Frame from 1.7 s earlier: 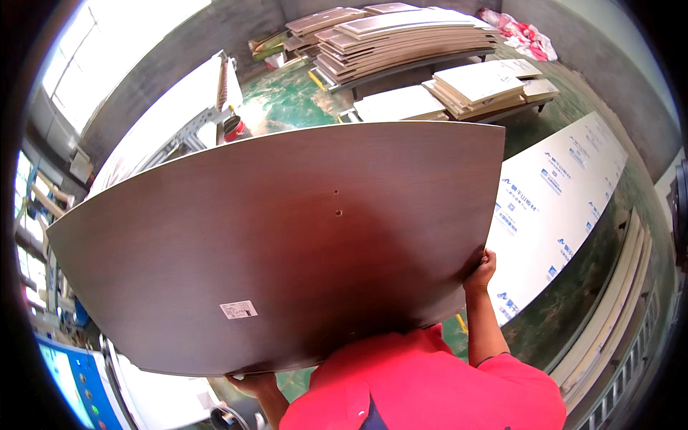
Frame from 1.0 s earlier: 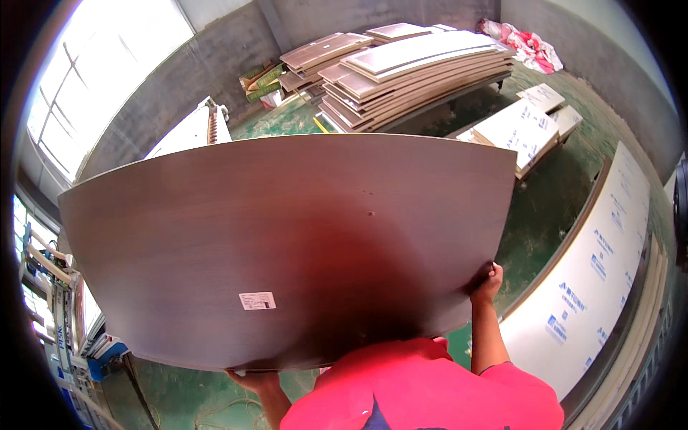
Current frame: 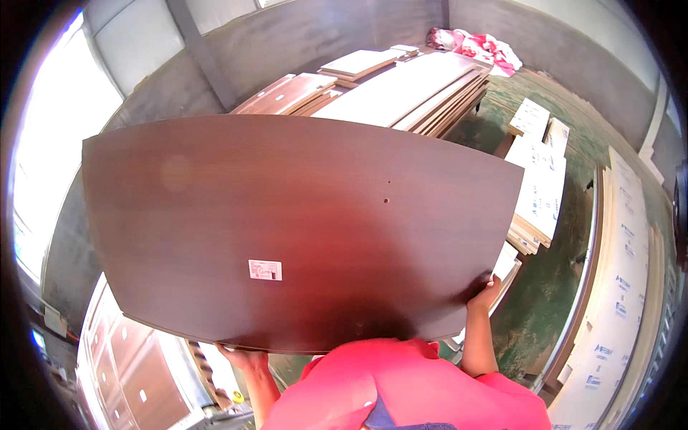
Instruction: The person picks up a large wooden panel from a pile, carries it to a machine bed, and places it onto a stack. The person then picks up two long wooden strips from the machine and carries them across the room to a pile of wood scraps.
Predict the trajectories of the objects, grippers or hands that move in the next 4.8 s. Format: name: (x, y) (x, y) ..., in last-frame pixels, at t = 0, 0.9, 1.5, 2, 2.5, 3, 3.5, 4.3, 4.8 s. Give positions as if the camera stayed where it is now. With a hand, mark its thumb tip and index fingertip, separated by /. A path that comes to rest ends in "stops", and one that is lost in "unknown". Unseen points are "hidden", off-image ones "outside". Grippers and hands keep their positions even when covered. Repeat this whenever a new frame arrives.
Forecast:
dark brown wooden panels with white label: (303, 229) (373, 157) (368, 181) (366, 192) (372, 188) (377, 171) (386, 156) (386, 150) (388, 164)
left hand: (215, 337)/(228, 315) (280, 182)/(297, 182) (282, 183)/(296, 191) (287, 177)/(298, 187) (294, 177)/(305, 183) (303, 172)/(315, 178) (326, 173)/(328, 187) (352, 179)/(352, 192) (352, 180)/(353, 193)
right hand: (496, 274)/(487, 266) (488, 283)/(485, 274) (469, 298)/(463, 292) (447, 315)/(440, 317) (456, 299)/(449, 311) (481, 271)/(474, 275) (501, 222)/(490, 225) (503, 195)/(495, 202) (501, 200)/(495, 209)

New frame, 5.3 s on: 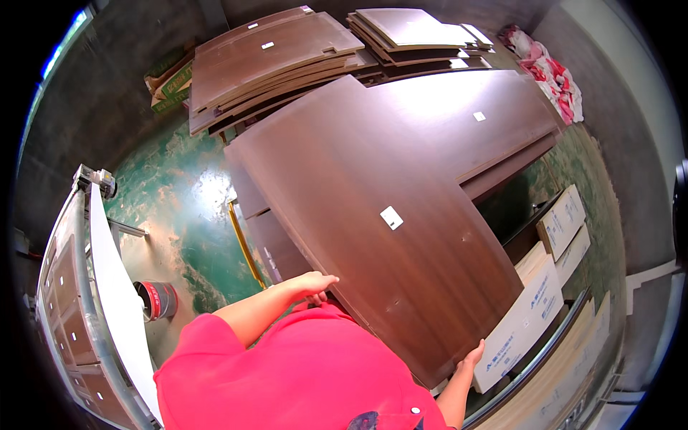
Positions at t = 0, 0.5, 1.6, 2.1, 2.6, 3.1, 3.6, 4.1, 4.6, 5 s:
dark brown wooden panels with white label: (378, 217) (379, 196) (383, 166) (380, 161) (378, 163) (382, 161) (390, 161) (382, 165) (353, 171) (300, 204)
left hand: (337, 279)/(324, 296) (375, 270)/(361, 288) (403, 232)/(404, 253) (327, 232)/(326, 245) (238, 209)/(223, 220) (218, 195)/(218, 217) (196, 205)/(196, 227) (181, 321)/(194, 329) (256, 407)/(262, 399) outside/(216, 424)
right hand: (484, 339)/(475, 335) (519, 266)/(511, 268) (502, 158)/(506, 163) (501, 155)/(506, 161) (513, 172)/(512, 181) (521, 172)/(519, 185) (530, 172)/(532, 188) (509, 135)/(504, 143) (469, 89)/(462, 91) (478, 89)/(467, 91)

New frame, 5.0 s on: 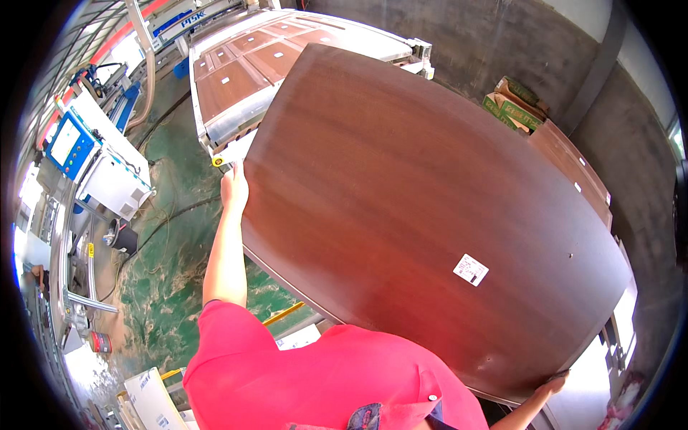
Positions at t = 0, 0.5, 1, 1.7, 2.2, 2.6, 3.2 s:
dark brown wooden panels with white label: (439, 228) (437, 192) (445, 152) (460, 152) (470, 132) (481, 132) (496, 123)
left hand: (240, 160)/(243, 171) (224, 132)/(229, 144) (281, 68)/(288, 74) (346, 45)/(354, 50) (418, 37)/(416, 43) (436, 47)/(433, 53) (442, 54)/(435, 59)
right hand: (569, 373)/(565, 365) (566, 356)/(564, 344) (527, 388)/(526, 377) (445, 413)/(449, 408) (406, 379)/(408, 374) (433, 358)/(433, 356) (532, 285)/(517, 298)

